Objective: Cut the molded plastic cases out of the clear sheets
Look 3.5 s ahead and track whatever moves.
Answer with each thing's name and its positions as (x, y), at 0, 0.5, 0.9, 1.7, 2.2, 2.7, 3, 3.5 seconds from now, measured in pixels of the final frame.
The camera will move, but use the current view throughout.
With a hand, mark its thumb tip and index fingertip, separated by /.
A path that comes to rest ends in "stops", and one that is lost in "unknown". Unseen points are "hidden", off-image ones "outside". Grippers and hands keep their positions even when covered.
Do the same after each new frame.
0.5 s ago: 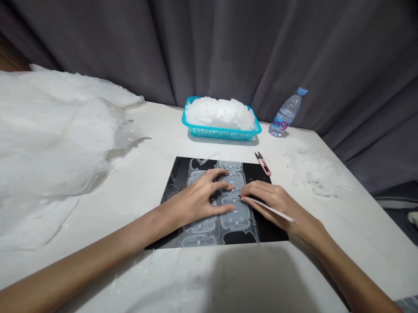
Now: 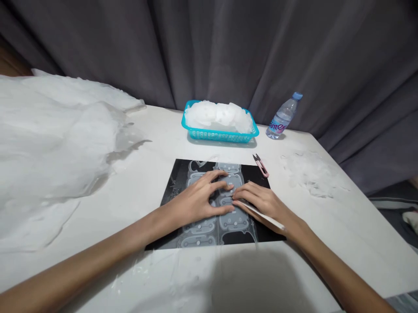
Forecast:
white craft knife: (261, 216) (276, 172) (275, 195) (246, 188) (247, 191) (237, 181) (269, 189) (264, 210)
translucent molded plastic case: (231, 200) (243, 158) (220, 183) (219, 192) (225, 188) (231, 203) (227, 195) (232, 191)
left hand: (233, 210)/(231, 189) (233, 208)/(225, 166) (229, 175)/(223, 182) (228, 189)/(227, 185) (228, 192)/(221, 197) (230, 202)/(228, 207) (229, 191)/(227, 191) (226, 194)/(230, 191)
right hand: (237, 204)/(230, 202) (257, 154)/(253, 158) (242, 191)/(228, 190) (227, 182)/(225, 189) (227, 182)/(228, 188) (238, 171)/(238, 177) (245, 177)/(239, 173) (241, 193)/(236, 190)

